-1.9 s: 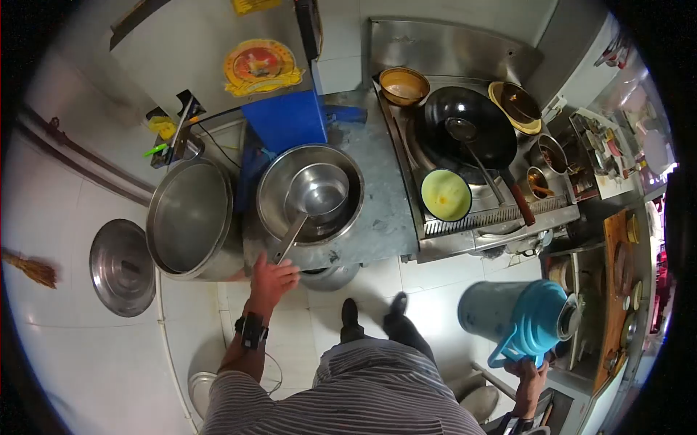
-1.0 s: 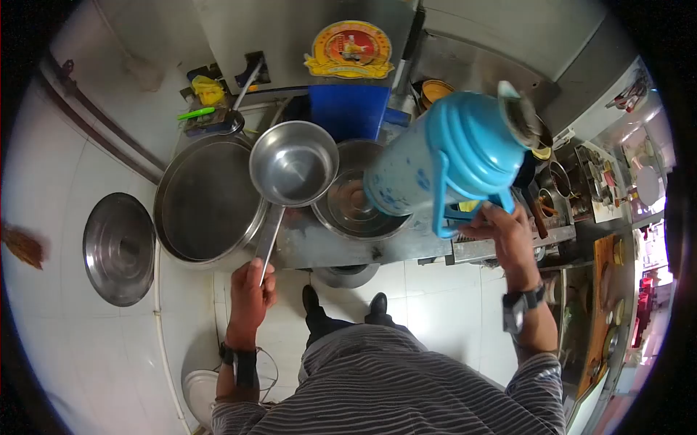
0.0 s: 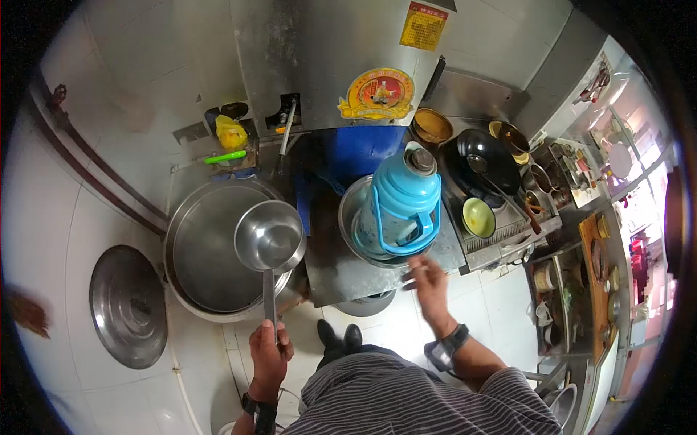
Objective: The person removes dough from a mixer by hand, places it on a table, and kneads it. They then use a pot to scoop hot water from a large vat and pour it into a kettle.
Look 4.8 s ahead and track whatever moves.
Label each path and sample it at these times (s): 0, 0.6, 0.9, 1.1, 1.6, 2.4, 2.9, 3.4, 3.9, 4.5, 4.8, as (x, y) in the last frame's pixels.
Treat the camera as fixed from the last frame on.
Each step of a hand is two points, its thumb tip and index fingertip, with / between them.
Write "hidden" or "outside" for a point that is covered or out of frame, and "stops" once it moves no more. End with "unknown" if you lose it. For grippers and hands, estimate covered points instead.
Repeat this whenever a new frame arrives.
long-handled steel scoop pot: (270, 237) (280, 244) (361, 271) (463, 279) (541, 299) (466, 225) (210, 256) (236, 227) (216, 258) (199, 250) (251, 230)
dark round thermos stopper: (423, 160) (423, 160) (423, 160) (423, 160) (428, 159) (262, 292) (188, 379) (172, 384) (169, 379) (175, 366) (193, 356)
left hand: (265, 321)/(283, 329) (297, 329)/(302, 341) (296, 222)/(304, 230) (388, 171)/(391, 167) (444, 175)/(440, 156) (249, 295)/(264, 291) (175, 383)/(182, 375) (160, 386)/(167, 379) (156, 380)/(162, 372) (162, 365)/(171, 362) (178, 356)/(189, 353)
right hand: (405, 264)/(401, 262) (323, 301)/(313, 306) (426, 334)/(410, 337) (482, 357)/(465, 357) (526, 366)/(515, 362) (502, 337)/(480, 335) (242, 287)/(244, 293) (249, 257)/(257, 247) (230, 273)/(233, 281) (230, 292)/(227, 299) (297, 298)/(285, 303)

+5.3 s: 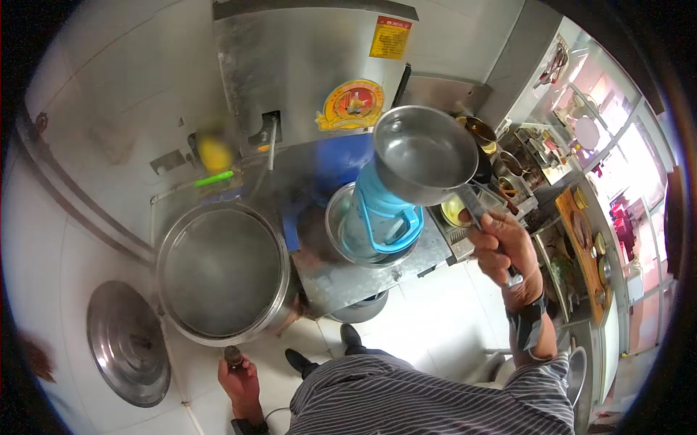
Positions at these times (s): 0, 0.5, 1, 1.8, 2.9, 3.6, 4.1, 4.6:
long-handled steel scoop pot: (424, 154) (462, 140) (453, 143) (455, 144) (463, 138) (464, 135) (465, 130) (467, 126)
dark round thermos stopper: (233, 356) (240, 351) (242, 354) (246, 353) (251, 356) (251, 356) (252, 357) hidden
left hand: (221, 357)/(232, 354) (226, 351)/(238, 347) (230, 355)/(241, 350) (235, 355)/(244, 351) (238, 358)/(249, 353) stops
right hand: (488, 213)/(467, 218) (505, 183)/(489, 184) (498, 184)/(485, 186) (499, 184)/(487, 189) (506, 177)/(493, 183) (507, 175)/(494, 179) (507, 172)/(494, 176) (509, 168)/(498, 173)

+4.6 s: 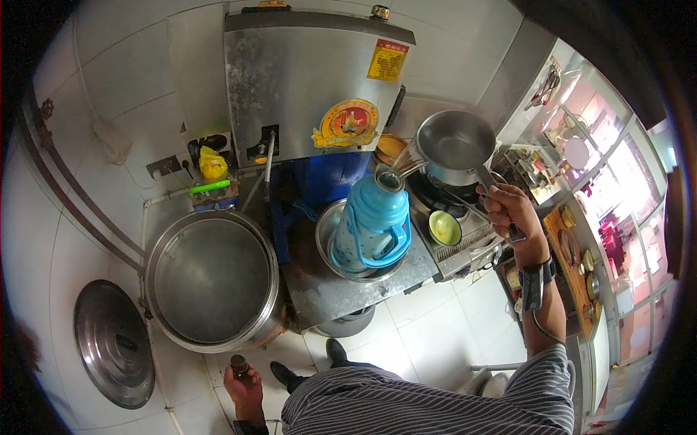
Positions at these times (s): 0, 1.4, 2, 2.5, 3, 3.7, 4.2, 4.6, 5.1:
long-handled steel scoop pot: (455, 147) (461, 133) (459, 123) (449, 120) (425, 128) (202, 272) (198, 269) (187, 295) (182, 285)
dark round thermos stopper: hidden (238, 364) (238, 364) (236, 365) (234, 365) (198, 394) outside outside (191, 418)
right hand: (494, 186)/(483, 191) (495, 180)/(487, 185) (492, 180)/(485, 182) (481, 182)/(486, 195) (464, 197)/(470, 190) (254, 305)/(254, 310) (226, 299)/(230, 295) (212, 309)/(216, 315) (227, 311)/(225, 318)

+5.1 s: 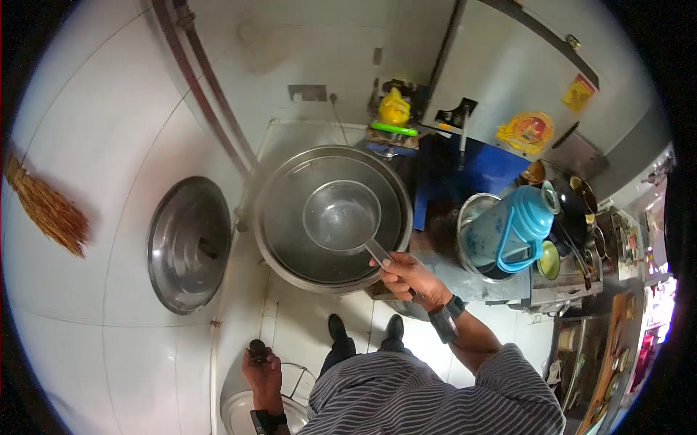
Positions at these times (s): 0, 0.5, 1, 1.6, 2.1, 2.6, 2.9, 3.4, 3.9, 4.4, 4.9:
long-handled steel scoop pot: (342, 216) (491, 219) (597, 204) (607, 206) (601, 210) (599, 211) (601, 210) (605, 209) (608, 208) stops
dark round thermos stopper: (257, 349) (298, 326) (321, 317) (326, 321) (328, 323) (330, 323) (329, 321) stops
left hand: (245, 349)/(256, 346) (284, 325)/(298, 324) (311, 314)/(322, 315) (311, 317)/(326, 318) (314, 320)/(328, 321) (317, 320)/(330, 320) (317, 319)/(330, 320) stops
right hand: (386, 261)/(377, 266) (532, 292)/(510, 291) (612, 265)/(601, 260) (621, 255)/(612, 249) (614, 256)/(606, 252) (612, 256)/(603, 253) unknown

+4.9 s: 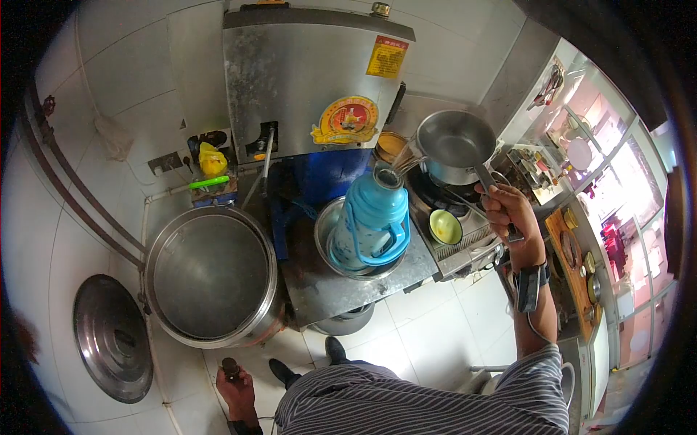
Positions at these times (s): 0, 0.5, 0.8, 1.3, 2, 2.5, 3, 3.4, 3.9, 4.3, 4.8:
long-handled steel scoop pot: (455, 147) (456, 143) (457, 141) (455, 136) (457, 130) (455, 127) (451, 122) (445, 119) (431, 124) (409, 140) (217, 264)
dark round thermos stopper: (230, 366) (230, 365) (230, 365) (231, 365) (231, 365) (232, 365) (231, 365) (230, 365) (229, 366) (228, 367) (202, 385)
left hand: (219, 367)/(230, 365) (218, 366)/(229, 364) (218, 365)/(230, 363) (218, 365)/(230, 363) (220, 365)/(231, 363) (222, 366)/(231, 364) (220, 365)/(231, 363) (220, 365)/(231, 364) (218, 366)/(229, 365) (216, 367)/(226, 366) (192, 388)/(201, 383)
right hand: (493, 186)/(480, 188) (494, 185)/(480, 187) (493, 185)/(480, 186) (493, 181)/(480, 183) (492, 177)/(482, 180) (488, 177)/(479, 178) (483, 179)/(477, 179) (478, 183)/(478, 191) (465, 194)/(469, 195) (444, 218)/(448, 205) (279, 304)/(270, 308)

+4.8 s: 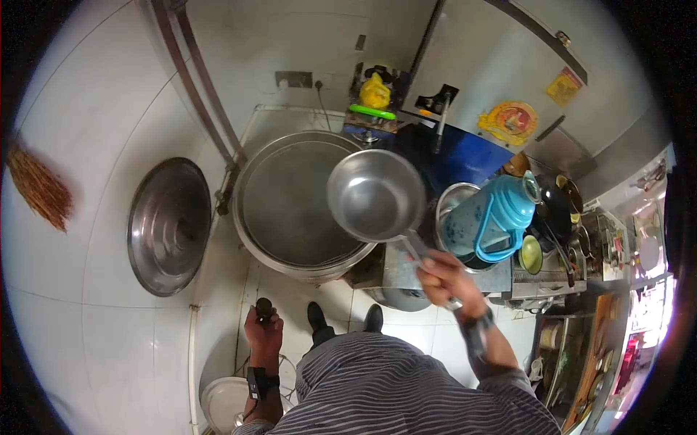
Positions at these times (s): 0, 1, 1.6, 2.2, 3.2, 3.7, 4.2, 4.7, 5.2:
long-handled steel scoop pot: (376, 196) (296, 199) (363, 186) (545, 204) (590, 201) (585, 199) (586, 200) (592, 199) (597, 198)
dark round thermos stopper: (264, 308) (217, 333) (249, 307) (300, 291) (310, 300) stops
left hand: (250, 307)/(264, 306) (204, 333)/(216, 332) (239, 305)/(249, 305) (287, 286)/(301, 288) (299, 296)/(312, 299) (294, 298)/(310, 299) (296, 297)/(311, 298) stops
right hand: (428, 260)/(412, 261) (317, 224)/(316, 230) (397, 247)/(382, 246) (563, 280)/(545, 273) (600, 247)/(591, 242) (596, 245)/(586, 242) (596, 246)/(588, 245) (602, 245)/(593, 243) (606, 244)/(597, 241)

